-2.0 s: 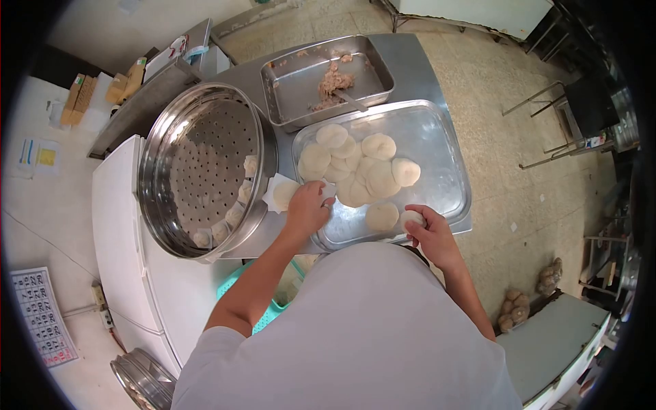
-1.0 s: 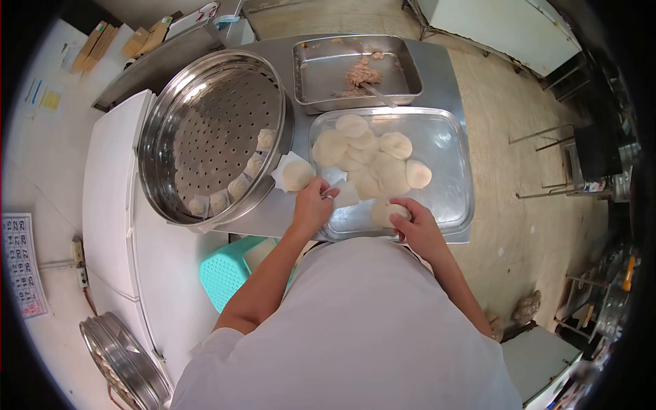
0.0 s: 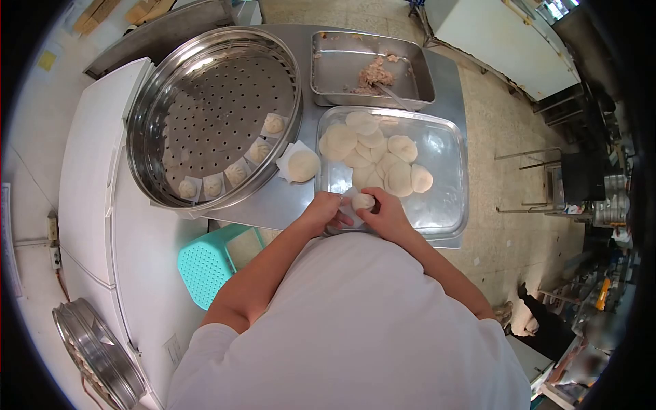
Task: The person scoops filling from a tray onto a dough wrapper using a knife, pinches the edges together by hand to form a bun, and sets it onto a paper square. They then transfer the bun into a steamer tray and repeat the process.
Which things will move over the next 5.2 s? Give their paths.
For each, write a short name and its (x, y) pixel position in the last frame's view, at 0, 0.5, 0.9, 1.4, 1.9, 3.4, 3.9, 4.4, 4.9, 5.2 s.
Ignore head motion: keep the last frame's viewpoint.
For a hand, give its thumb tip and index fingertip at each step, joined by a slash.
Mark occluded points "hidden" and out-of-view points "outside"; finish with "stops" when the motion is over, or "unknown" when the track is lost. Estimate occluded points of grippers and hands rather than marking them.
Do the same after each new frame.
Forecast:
pleated white bun: (362, 202) (356, 202) (355, 206) (350, 199) (343, 185) (273, 103) (278, 99) stops
white paper square: (351, 202) (348, 203) (356, 211) (349, 204) (342, 189) hidden (280, 103) stops
left hand: (347, 199)/(351, 202) (348, 186)/(358, 199) (358, 195)/(359, 202) (346, 187)/(355, 196) (331, 167)/(348, 181) (236, 158)/(232, 153) (231, 158)/(228, 152) (394, 198)/(387, 191) (470, 227)/(460, 207) (506, 244)/(491, 207)
right hand: (360, 211)/(363, 193) (357, 214)/(355, 193) (394, 217)/(400, 199) (386, 216)/(390, 206) (354, 198)/(348, 175) (277, 98)/(270, 98) (266, 84)/(255, 65) (416, 200)/(435, 209) (431, 244)/(421, 233) (435, 239)/(426, 216)

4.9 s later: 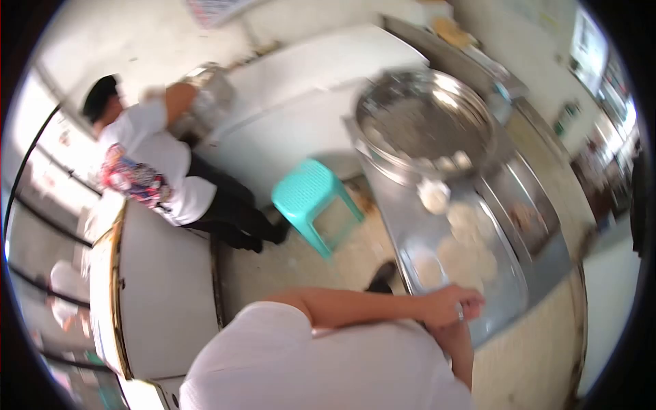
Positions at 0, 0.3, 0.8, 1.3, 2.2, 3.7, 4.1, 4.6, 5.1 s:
round dough wrapper: (473, 291) (473, 291) (473, 291) (473, 291) hidden (446, 272) (455, 277) (452, 288) (448, 256)
left hand: (473, 312)/(480, 301) (477, 354)/(495, 328) (476, 372)/(492, 350) (478, 373)/(500, 351) (501, 295)/(511, 301) (457, 253)/(457, 261) (467, 261)/(464, 264) (464, 287)/(462, 287) (461, 250)/(461, 251)
right hand: (431, 324)/(436, 310) (438, 321)/(453, 302) (453, 324)/(462, 321) (440, 331)/(449, 324) (468, 255)/(480, 244) (457, 265)/(456, 268) (465, 284)/(466, 285) (476, 284)/(466, 291) (531, 219)/(531, 225)

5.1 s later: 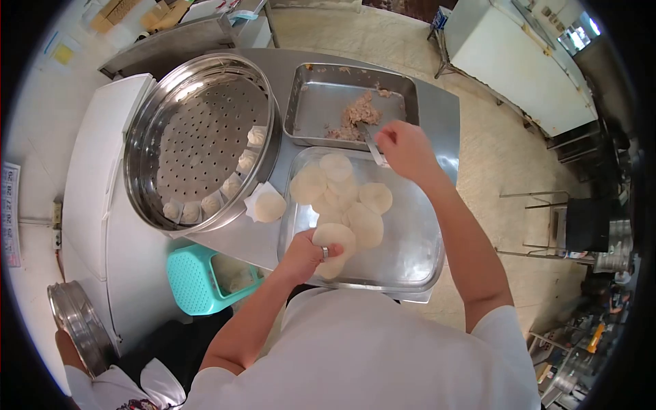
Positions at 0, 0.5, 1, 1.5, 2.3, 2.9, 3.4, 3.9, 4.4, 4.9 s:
round dough wrapper: (334, 243) (326, 226) (336, 229) (312, 177) (316, 139) (301, 149) (291, 164) (303, 185) (303, 181) (293, 143)
metal knife: (373, 147) (376, 126) (360, 138) (358, 137) (343, 146) (365, 147) (354, 127) (333, 129) (329, 134) (326, 146)
left hand: (340, 244)/(340, 236) (329, 213)/(331, 215) (332, 211)/(337, 216) (297, 154)/(314, 154) (293, 123)/(315, 118) (289, 132)/(303, 130) (297, 163)/(296, 147) (308, 179)/(307, 167) (301, 168)/(305, 163) (273, 127)/(290, 122)
right hand: (381, 136)/(386, 137) (389, 124)/(387, 125) (369, 131)/(368, 132) (368, 133)/(362, 131) (378, 176)/(363, 153) (392, 156)/(376, 137) (380, 133)/(369, 126) (358, 124)/(348, 125) (353, 126)/(343, 123) (362, 164)/(342, 145)

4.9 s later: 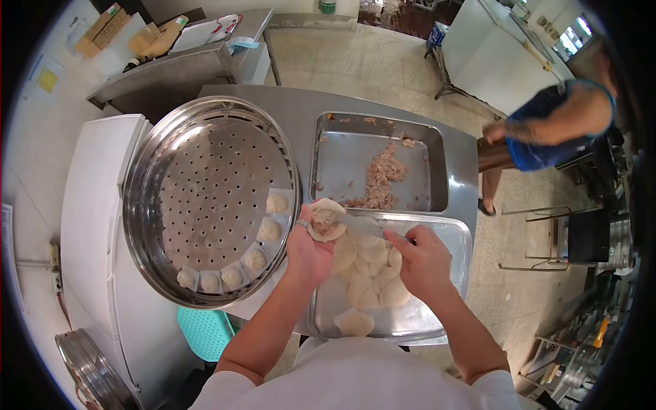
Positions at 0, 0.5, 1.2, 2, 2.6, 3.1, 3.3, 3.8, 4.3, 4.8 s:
round dough wrapper: (326, 220) (336, 229) (328, 226) (335, 216) (333, 237) (375, 290) (410, 312) (441, 339) (428, 339) (344, 329)
metal knife: (365, 227) (366, 248) (359, 244) (408, 252) (405, 205) stops
left hand: (304, 207)/(323, 199) (329, 221)/(339, 212) (322, 219)/(332, 209) (338, 207)/(340, 201) (330, 232)/(337, 222) (380, 289)/(387, 271) (419, 320)/(424, 300) (448, 330)/(446, 321) (435, 335)/(436, 327) (347, 325)/(353, 315)
right hand: (406, 250)/(387, 233) (396, 283)/(384, 262) (384, 290)/(376, 261) (416, 281)/(405, 274) (418, 228)/(415, 226) (408, 303)/(399, 295) (425, 319)/(417, 316) (456, 347)/(457, 341) (445, 346)/(443, 339) (396, 350)/(393, 343)

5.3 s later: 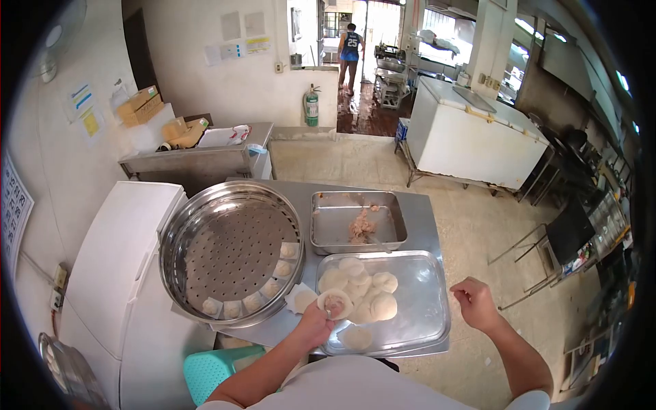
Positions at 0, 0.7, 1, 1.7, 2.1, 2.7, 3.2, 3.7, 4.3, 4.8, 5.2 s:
round dough wrapper: (334, 304) (382, 301) (384, 303) (389, 303) (393, 311) (389, 315) (396, 318) (395, 312) stops
left hand: (339, 307)/(340, 295) (389, 302)/(385, 293) (386, 301)/(388, 294) (387, 297)/(392, 292) (395, 307)/(397, 301) (393, 313)/(392, 308) (399, 316)/(400, 308) (397, 307)/(400, 303) (395, 308)/(397, 306) (396, 315)/(397, 314) (392, 320)/(395, 318)
right hand: (456, 293)/(455, 291) (447, 303)/(449, 304) (474, 289)/(474, 288) (446, 318)/(447, 322) (407, 314)/(402, 317) (406, 316)/(402, 322) (413, 316)/(406, 315) (410, 311)/(407, 315) (407, 307)/(404, 308) (406, 308)/(405, 311) (405, 312)/(405, 312)

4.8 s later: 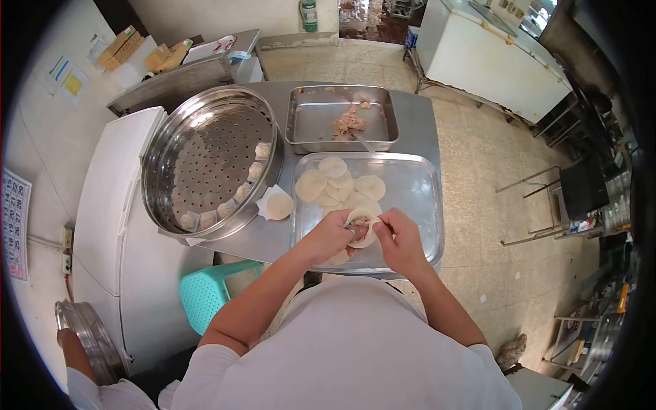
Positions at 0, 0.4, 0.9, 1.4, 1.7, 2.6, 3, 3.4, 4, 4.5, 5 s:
round dough wrapper: (362, 227) (361, 229) (360, 225) (359, 235) (361, 238) (347, 221) (329, 220) (310, 225) (257, 241) (225, 278) (215, 297)
left hand: (367, 228)/(371, 228) (363, 234)/(368, 232) (366, 222)/(366, 225) (358, 238)/(364, 235) (361, 238)/(368, 235) (334, 202)/(349, 217) (308, 196)/(334, 214) (287, 197)/(315, 216) (228, 226)/(266, 232) (196, 278)/(225, 266) (174, 296)/(219, 282)
right hand: (378, 221)/(378, 224) (376, 225)/(377, 226) (377, 224)/(378, 223) (371, 237)/(374, 233) (373, 239)/(375, 237) (357, 229)/(357, 227) (340, 225)/(340, 223) (320, 223)/(319, 221) (265, 237)/(269, 234) (234, 274)/(232, 270) (220, 291)/(217, 287)

